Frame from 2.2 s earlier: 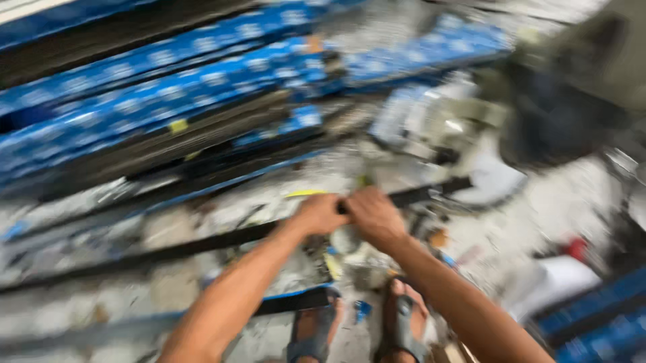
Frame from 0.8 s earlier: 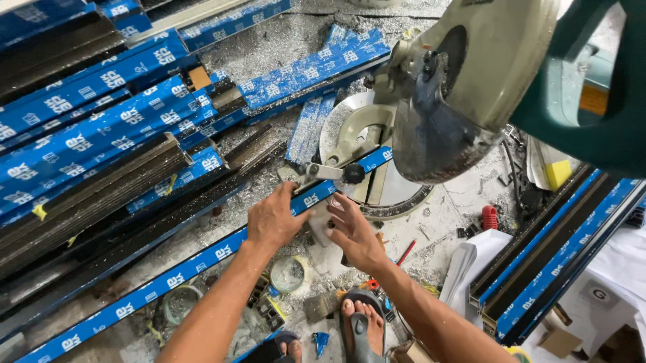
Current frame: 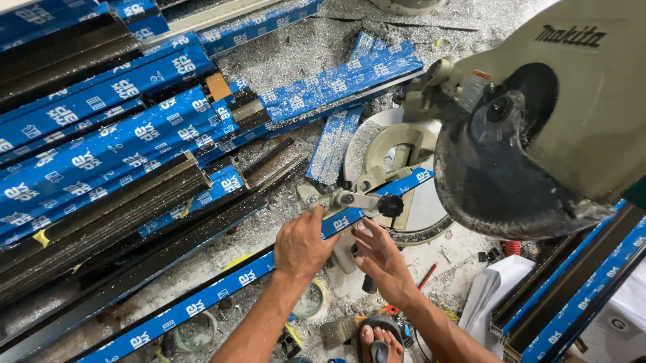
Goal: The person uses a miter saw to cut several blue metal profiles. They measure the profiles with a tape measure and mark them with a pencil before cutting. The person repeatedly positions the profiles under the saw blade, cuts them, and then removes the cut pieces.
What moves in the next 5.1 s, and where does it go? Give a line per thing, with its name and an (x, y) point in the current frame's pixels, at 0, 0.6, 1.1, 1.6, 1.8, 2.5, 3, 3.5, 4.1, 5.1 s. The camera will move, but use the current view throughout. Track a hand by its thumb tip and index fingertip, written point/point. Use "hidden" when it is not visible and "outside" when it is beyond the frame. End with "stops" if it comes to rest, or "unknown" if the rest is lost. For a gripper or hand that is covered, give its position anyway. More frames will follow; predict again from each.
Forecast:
miter saw with green handle: (545, 126) (545, 126) (545, 126) (545, 126) (545, 126) (545, 126) (543, 99) (507, 142) (472, 172) (474, 171)
left hand: (341, 236)/(322, 211) (341, 234)/(322, 216) (342, 233)/(322, 212) (346, 235)/(320, 205) (345, 235)/(319, 204) (343, 233)/(317, 205) (348, 234)/(313, 197) (342, 230)/(308, 197) (343, 231)/(312, 204) (342, 233)/(312, 208)
right hand: (358, 257)/(364, 219) (389, 236)/(391, 189) (386, 217)/(378, 197) (390, 216)/(393, 203) (379, 214)/(397, 207) (382, 212)/(400, 208) outside outside (527, 308)/(633, 274) (529, 307)/(635, 279)

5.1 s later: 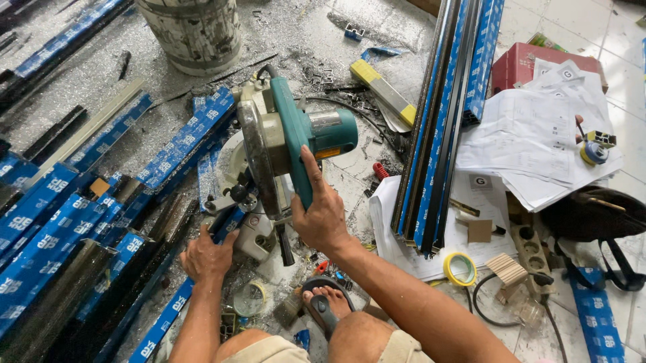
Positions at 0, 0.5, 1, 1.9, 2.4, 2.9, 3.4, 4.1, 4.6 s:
long blue and black metal profile: (182, 297) (181, 298) (182, 299) (183, 299) (180, 299) (178, 303) (174, 309) (181, 300) (178, 301)
miter saw with green handle: (288, 141) (288, 147) (287, 150) (288, 155) (280, 129) (261, 96) (262, 102) (284, 80) (284, 80)
right hand: (298, 196)/(306, 147) (299, 203)/(309, 162) (300, 211)/(310, 174) (300, 215)/(310, 184) (289, 180)/(296, 122) (264, 88)/(257, 5) (261, 98)/(258, 13) (290, 181)/(289, 170) (251, 224)/(228, 215)

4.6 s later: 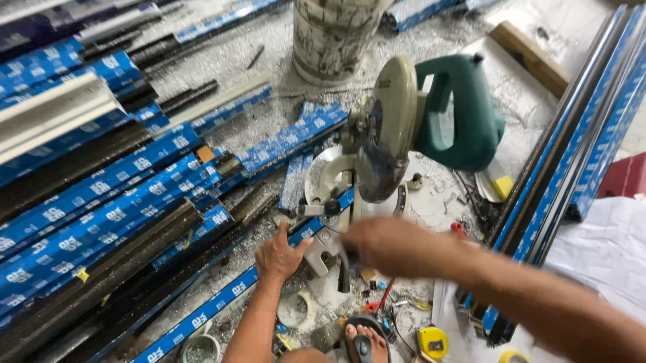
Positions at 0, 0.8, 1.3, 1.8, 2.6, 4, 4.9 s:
long blue and black metal profile: (240, 285) (215, 302) (188, 324) (183, 328) (191, 321) (237, 286) (298, 263)
miter saw with green handle: (419, 121) (412, 129) (398, 169) (395, 172) (400, 169) (419, 134) (419, 134)
left hand: (309, 236)/(285, 226) (309, 238)/(286, 222) (302, 241)/(286, 227) (304, 243)/(287, 227) (307, 242)/(288, 227) (311, 239)/(285, 228) (315, 270)/(298, 265)
right hand: (362, 249)/(342, 231) (434, 134)/(459, 58) (398, 223)/(436, 169) (396, 237)/(430, 199) (402, 221)/(441, 169) (322, 224)/(318, 216) (317, 268)/(315, 256)

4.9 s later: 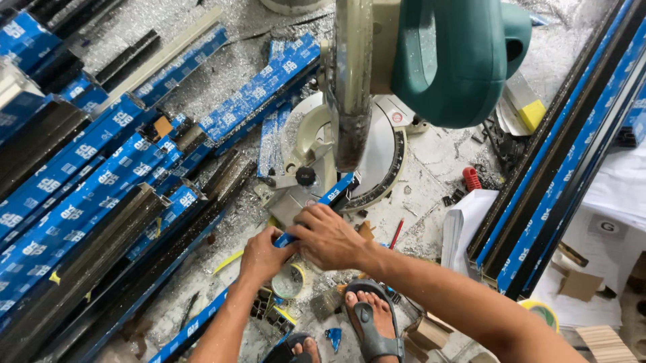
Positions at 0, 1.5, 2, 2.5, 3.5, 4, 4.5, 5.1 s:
long blue and black metal profile: (278, 242) (323, 207) (341, 186) (301, 230) (268, 249) (276, 253) (284, 243) (298, 224)
red pencil: (396, 235) (396, 235) (396, 235) (396, 235) (391, 250) (440, 212) (441, 294) (443, 281)
yellow tape measure: (440, 303) (440, 303) (440, 303) (440, 303) (440, 303) (440, 303) (436, 301) (435, 288)
right hand: (296, 248)/(293, 234) (347, 195)/(341, 173) (372, 154)/(367, 126) (367, 178)/(362, 149) (388, 221)/(405, 212) (437, 217)/(436, 203) (428, 323)/(433, 285) (429, 305)/(446, 286)

